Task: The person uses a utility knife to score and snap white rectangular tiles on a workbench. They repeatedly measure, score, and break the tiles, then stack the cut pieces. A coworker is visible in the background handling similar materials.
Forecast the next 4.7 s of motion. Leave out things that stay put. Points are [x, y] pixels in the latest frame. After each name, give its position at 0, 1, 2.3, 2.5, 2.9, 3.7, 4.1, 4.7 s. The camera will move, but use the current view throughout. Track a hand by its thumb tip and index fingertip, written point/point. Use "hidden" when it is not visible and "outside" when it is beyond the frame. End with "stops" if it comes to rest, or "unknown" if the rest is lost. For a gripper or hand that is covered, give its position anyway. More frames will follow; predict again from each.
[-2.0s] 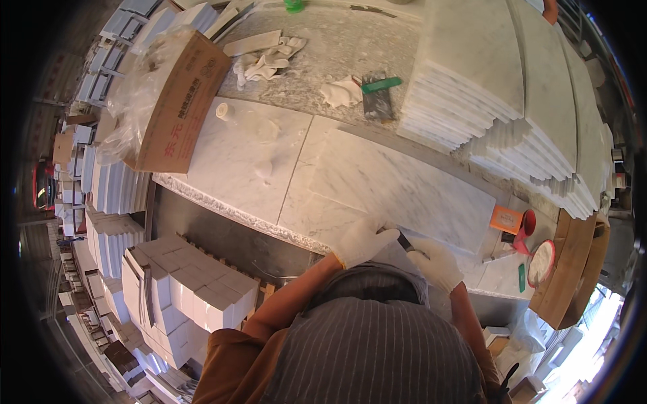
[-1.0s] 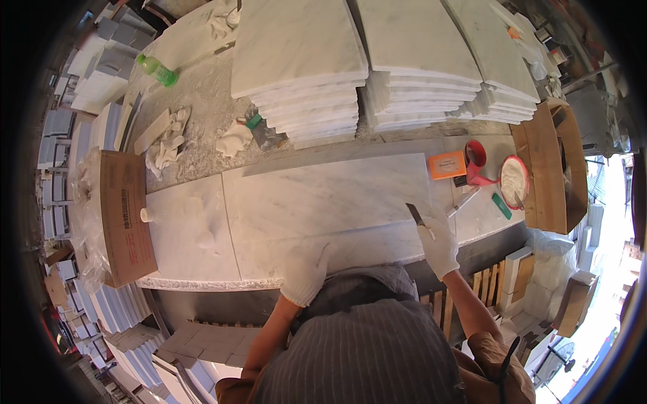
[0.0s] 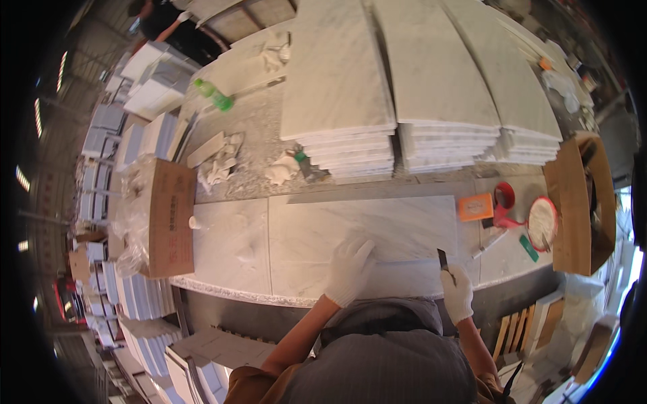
utility knife blade: [443, 261] [514, 240] [524, 232] [527, 234] [472, 252] [453, 246] [456, 247] [453, 239]
left hand: [371, 260]/[370, 242] [398, 235]/[395, 215] [391, 229]/[390, 212] [392, 229]/[392, 211] [395, 228]/[395, 211] stops
right hand: [444, 274]/[445, 270] [513, 258]/[517, 246] [527, 245]/[527, 239] [529, 248]/[530, 240] [480, 268]/[479, 258] [457, 263]/[460, 255] [459, 263]/[464, 254] [462, 254]/[463, 245]

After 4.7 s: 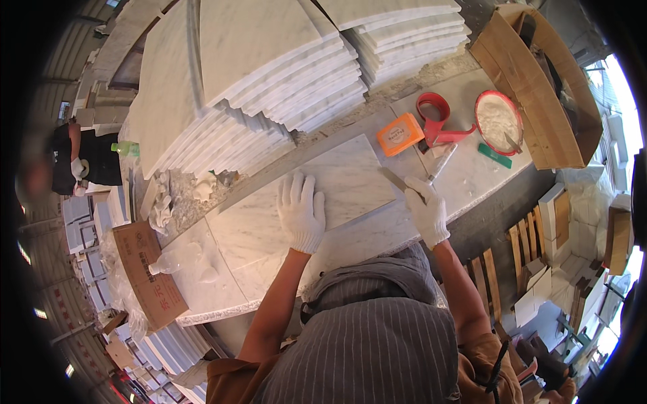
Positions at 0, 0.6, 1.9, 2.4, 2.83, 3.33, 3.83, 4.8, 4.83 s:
utility knife blade: [393, 180] [420, 186] [408, 173] [403, 158] stops
small translucent glue bottle: [208, 275] [208, 275] [293, 200] [326, 190] [357, 181] [366, 179] stops
left hand: [320, 194]/[312, 180] [272, 266]/[258, 265] [307, 209]/[304, 204] [335, 185]/[332, 168] [347, 182]/[349, 177] [348, 187]/[357, 172] stops
right hand: [410, 192]/[409, 182] [432, 198]/[425, 189] [423, 186]/[413, 177] [410, 170]/[403, 168] stops

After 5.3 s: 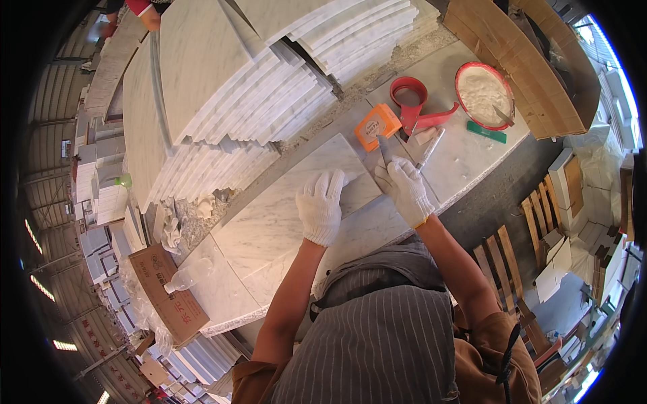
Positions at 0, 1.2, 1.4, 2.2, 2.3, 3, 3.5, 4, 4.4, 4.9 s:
utility knife blade: [385, 149] [483, 119] [481, 118] [483, 116] [477, 122] [387, 170] [387, 173] [381, 169] [411, 150] [428, 141]
small translucent glue bottle: [347, 178] [232, 292] [234, 295] stops
left hand: [335, 189]/[340, 172] [232, 282]/[233, 288] [237, 283]/[234, 292] [244, 287]/[248, 299] [245, 286]/[249, 298] [268, 284]/[258, 290] [326, 232]/[315, 222] [351, 198]/[343, 181] [370, 196]/[358, 166] [362, 189]/[345, 162]
right hand: [393, 163]/[388, 161] [496, 130]/[496, 125] [492, 128]/[492, 122] [493, 131]/[491, 122] [488, 138]/[486, 127] [403, 177]/[400, 169] [404, 178]/[400, 171] [404, 176]/[401, 166] [429, 161]/[424, 149] [442, 157]/[435, 145]

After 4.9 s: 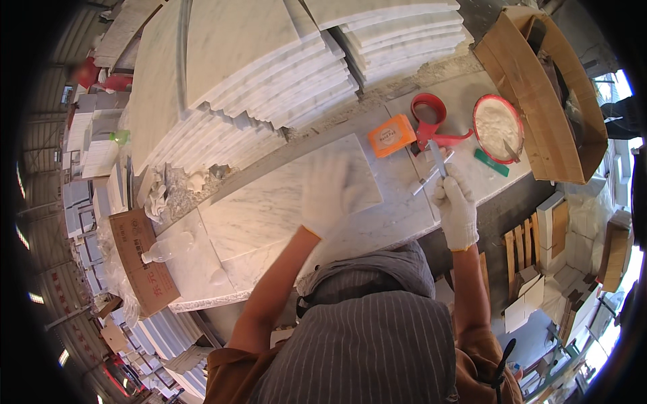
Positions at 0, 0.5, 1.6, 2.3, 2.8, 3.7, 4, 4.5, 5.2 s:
utility knife blade: [438, 160] [370, 185] [361, 160] [355, 162] [355, 175] [362, 165] [364, 176] [362, 177] [359, 181]
left hand: [365, 193]/[352, 163] [364, 237]/[366, 215] [373, 230]/[375, 214] [347, 220]/[347, 202] [346, 219]/[347, 201] [356, 218]/[354, 202] [353, 217]/[349, 201] [353, 215]/[350, 199] [348, 219]/[347, 201]
right hand: [448, 177]/[443, 164] [395, 183]/[391, 174] [384, 163]/[380, 154] [376, 169]/[368, 158] [379, 182]/[371, 169] [383, 165]/[373, 159] [385, 172]/[377, 166] [382, 173]/[372, 168] [384, 181]/[374, 174]

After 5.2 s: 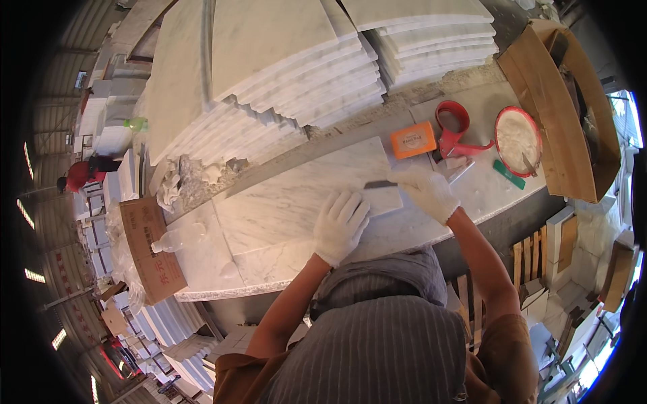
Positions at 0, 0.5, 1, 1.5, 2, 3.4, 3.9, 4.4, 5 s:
white marble tile: [313, 196] [313, 196] [313, 194] [311, 193] [333, 189] [332, 197] stops
utility knife blade: [380, 184] [442, 183] [397, 212] [385, 217] [432, 199] [409, 154] [408, 151] [411, 156] [420, 191]
left hand: [366, 221]/[367, 204] [405, 236]/[408, 215] [230, 213]/[223, 211] [234, 214]/[227, 214] [249, 209]/[232, 203] [384, 215]/[399, 190] [382, 217]/[400, 188] [383, 216]/[400, 186] [390, 211]/[401, 188]
right hand: [404, 186]/[395, 178] [448, 203]/[440, 192] [410, 217]/[406, 207] [403, 220]/[401, 212] [430, 209]/[425, 201] [419, 174]/[414, 161] [418, 171]/[411, 159] [421, 177]/[414, 164] [433, 208]/[421, 195]

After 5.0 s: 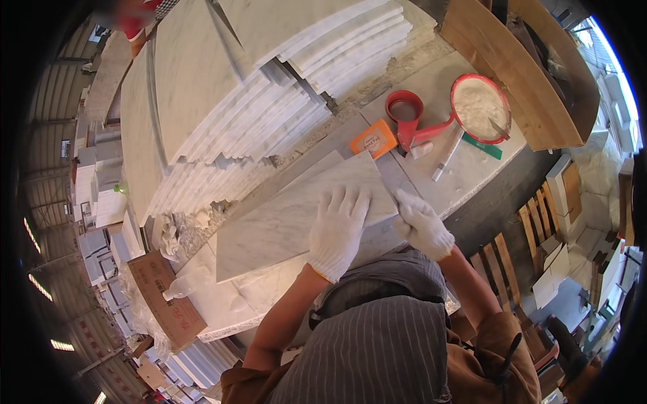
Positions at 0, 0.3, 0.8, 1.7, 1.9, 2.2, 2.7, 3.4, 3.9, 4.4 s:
utility knife blade: [389, 190] [402, 190] [443, 173] [394, 176] [363, 195] [333, 197] [329, 198] [334, 196] [337, 197] [339, 194]
orange sanding pad: [374, 139] [374, 139] [374, 139] [374, 139] [374, 139] [374, 139] [366, 126] [392, 175] [407, 204] [411, 208]
left hand: [361, 217]/[365, 192] [367, 221]/[372, 201] [375, 224]/[376, 201] [391, 221]/[384, 200] [374, 203]/[378, 200] [337, 199]/[338, 195] [336, 203]/[336, 202] [342, 204]/[340, 203] stops
right hand: [406, 203]/[392, 193] [417, 200]/[412, 187] [445, 195]/[442, 174] [406, 199]/[399, 185] [390, 215]/[383, 198] [395, 164]/[387, 139] [383, 132]/[373, 112] [397, 197]/[403, 165] [407, 221]/[413, 186] [409, 221]/[415, 186]

